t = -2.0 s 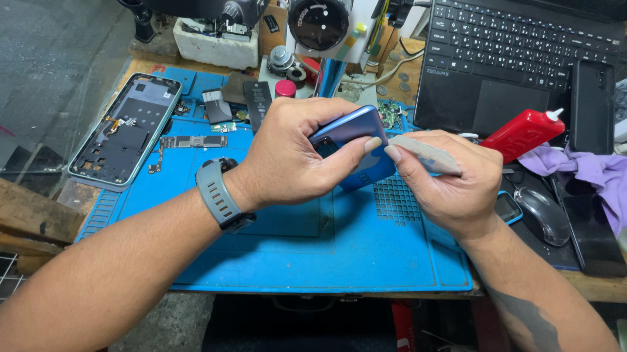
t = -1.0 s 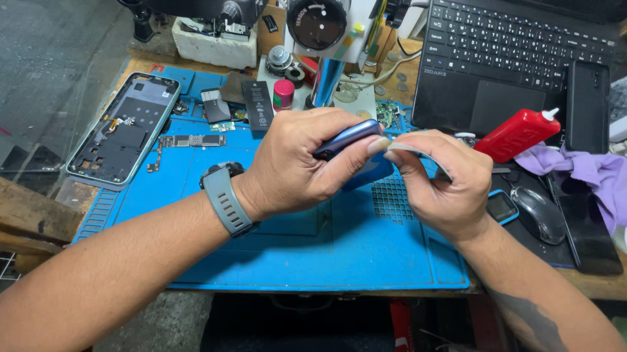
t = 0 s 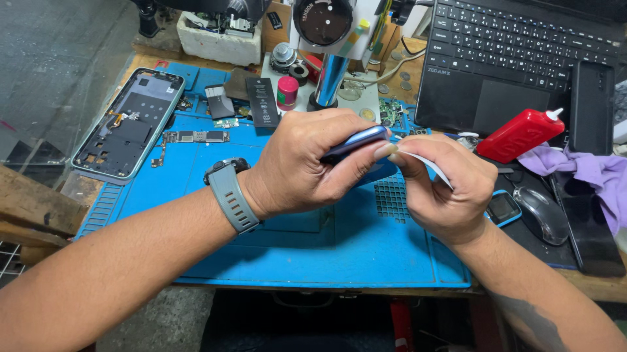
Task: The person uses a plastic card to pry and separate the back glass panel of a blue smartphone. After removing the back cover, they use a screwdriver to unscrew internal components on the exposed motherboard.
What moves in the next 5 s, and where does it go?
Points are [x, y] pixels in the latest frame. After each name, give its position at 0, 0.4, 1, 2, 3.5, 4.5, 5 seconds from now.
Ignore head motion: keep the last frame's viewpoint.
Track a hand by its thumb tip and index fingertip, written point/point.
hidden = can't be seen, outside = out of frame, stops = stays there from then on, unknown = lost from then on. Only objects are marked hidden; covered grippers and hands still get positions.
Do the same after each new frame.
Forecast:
blue smartphone: [362, 156] [363, 159] [368, 160] [367, 168] [352, 164] stops
white plastic pry card: [426, 164] [428, 165] [434, 169] [436, 166] [414, 170] [431, 167] [410, 148]
left hand: [383, 152]/[378, 140] [380, 159]/[379, 146] [388, 178]/[373, 160] [386, 191]/[366, 157] [374, 121]/[359, 154] [378, 126]/[368, 158] [376, 125]/[367, 156]
right hand: [392, 150]/[403, 145] [394, 153]/[402, 148] [399, 158]/[405, 153] [395, 159]/[399, 157] [379, 161]/[380, 159] [415, 173]/[395, 156] [403, 173]/[414, 159]

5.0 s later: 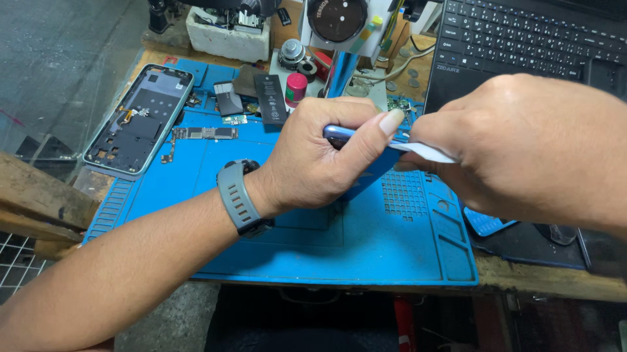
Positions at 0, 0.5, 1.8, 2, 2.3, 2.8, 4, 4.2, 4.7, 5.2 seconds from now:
blue smartphone: [368, 164] [374, 165] [363, 160] [363, 161] [377, 146] [399, 150] [360, 154] [367, 164] [372, 168] [372, 172]
white plastic pry card: [423, 151] [431, 163] [426, 142] [433, 148] [448, 130] [449, 144] [386, 184] [386, 184] [386, 184] hidden
left hand: [394, 126]/[383, 157] [397, 123]/[375, 156] [360, 103]/[383, 147] [364, 97]/[381, 140] [389, 102]/[383, 91] [403, 171]/[420, 110] [379, 173]/[389, 123] [379, 181]/[399, 138] [382, 182]/[406, 142] [378, 182]/[404, 148]
right hand: [416, 174]/[427, 161] [428, 184]/[411, 169] [412, 170]/[411, 163] [401, 172]/[409, 164] [417, 145]/[424, 151] [416, 147]/[424, 133] [383, 183]/[390, 136] [402, 153]/[404, 137] [402, 154]/[416, 144] [391, 173]/[429, 153]

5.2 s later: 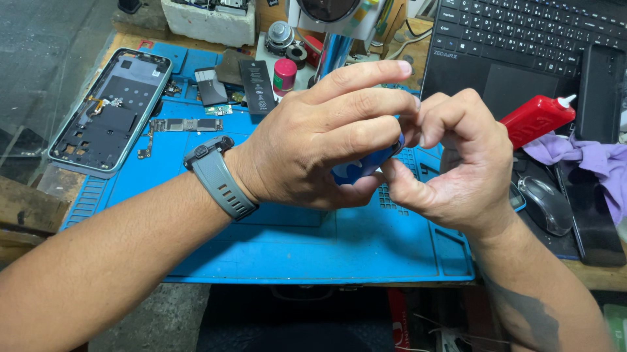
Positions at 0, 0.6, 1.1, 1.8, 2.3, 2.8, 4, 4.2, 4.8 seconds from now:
blue smartphone: [366, 162] [366, 162] [352, 125] [340, 115] [350, 121] [369, 139] [384, 139] [386, 114] [390, 109]
white plastic pry card: hidden hidden [369, 173] [392, 141] [422, 95] [467, 120] [439, 134] [437, 132] [414, 146]
left hand: [372, 172]/[401, 135] [371, 173]/[398, 133] [371, 149]/[380, 75] [357, 140]/[361, 57] [366, 149]/[377, 68] [370, 158]/[404, 92] [374, 158]/[400, 105] [377, 156]/[394, 120] [371, 166]/[405, 115]
right hand: [386, 163]/[428, 141] [387, 164]/[423, 142] [361, 197]/[367, 159] [374, 156]/[392, 138] [438, 114]/[469, 101] [444, 114]/[444, 107] [402, 132]/[407, 128] [399, 133]/[404, 123] [385, 155]/[388, 153]

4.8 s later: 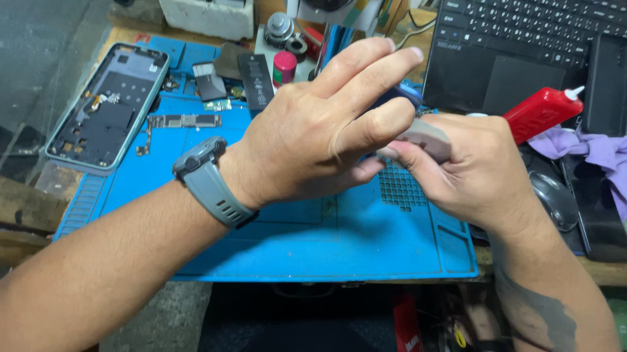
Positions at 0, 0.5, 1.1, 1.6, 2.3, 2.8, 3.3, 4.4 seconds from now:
blue smartphone: [397, 100] [385, 134] [386, 135] [389, 124] [369, 137] [394, 140] [387, 127] [342, 156]
white plastic pry card: [421, 139] [427, 140] [393, 165] [376, 172] [385, 167] [374, 181] [404, 163] [376, 148]
left hand: [375, 159]/[413, 106] [352, 132]/[408, 87] [358, 139]/[408, 91] [374, 144]/[415, 92] [378, 128]/[407, 66] [388, 136]/[420, 93] [393, 116]/[408, 72] [315, 150]/[336, 125]
right hand: [390, 148]/[393, 146] [396, 147]/[392, 142] [377, 181]/[365, 168] [365, 189]/[362, 175] [373, 175]/[377, 173] [364, 184]/[381, 179] [381, 176]/[392, 169] [400, 157]/[407, 159]

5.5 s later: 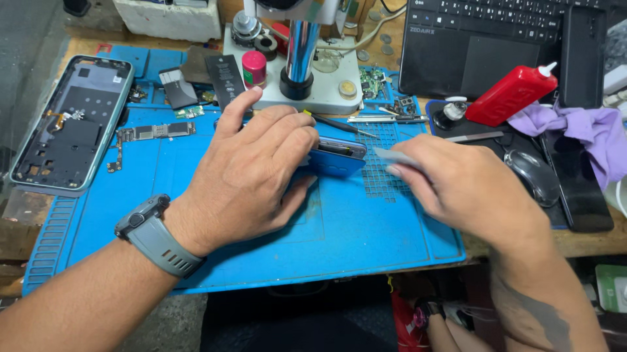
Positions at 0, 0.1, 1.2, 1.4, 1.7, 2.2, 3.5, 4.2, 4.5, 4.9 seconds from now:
blue smartphone: [323, 156] [323, 155] [333, 145] [362, 106] [362, 93] [356, 114] [337, 87] [332, 128] [330, 131] [328, 133]
white plastic pry card: [396, 157] [410, 154] [384, 142] [436, 124] [397, 150] [386, 151] [386, 151] [458, 71] [409, 87] [399, 133]
left hand: [304, 180]/[316, 136] [303, 181]/[315, 136] [309, 164]/[306, 149] [346, 124]/[330, 112] [357, 100]/[349, 90] [331, 110]/[340, 107] [351, 152]/[309, 85] [324, 171]/[313, 108] [322, 166]/[309, 113] [317, 166]/[308, 112]
right hand: [393, 173]/[396, 161] [401, 167]/[404, 153] [393, 166]/[403, 143] [423, 125]/[416, 102] [391, 141]/[374, 128] [395, 130]/[372, 116] [374, 181]/[362, 114] [445, 74]/[444, 72] [407, 97]/[397, 93] [387, 137]/[383, 142]

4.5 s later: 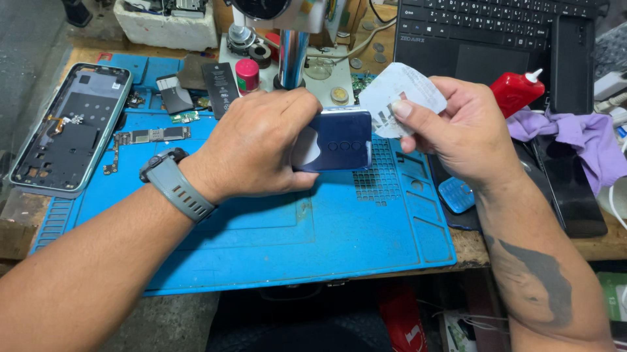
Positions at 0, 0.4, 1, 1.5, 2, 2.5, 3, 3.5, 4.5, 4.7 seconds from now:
blue smartphone: [325, 141] [324, 143] [323, 139] [328, 142] [317, 134] [312, 121] [310, 119] [314, 112] [333, 109] [337, 103]
white plastic pry card: [400, 100] [391, 143] [392, 143] [388, 147] [386, 138] [381, 122] [376, 128] [380, 135] [397, 120] [400, 116]
left hand: [318, 175]/[306, 124] [314, 175]/[305, 123] [321, 169]/[307, 118] [319, 158]/[305, 123] [311, 172]/[297, 111] [312, 157]/[286, 99] [310, 156]/[287, 97] [318, 144]/[291, 91] [330, 169]/[319, 80] [327, 167]/[321, 76]
right hand: [400, 109]/[390, 105] [381, 147]/[378, 152] [380, 150]/[377, 150] [372, 154]/[374, 154] [373, 151]/[370, 146] [365, 137]/[359, 146] [359, 142]/[355, 153] [351, 145]/[345, 148] [359, 134]/[356, 131] [360, 132]/[355, 129]

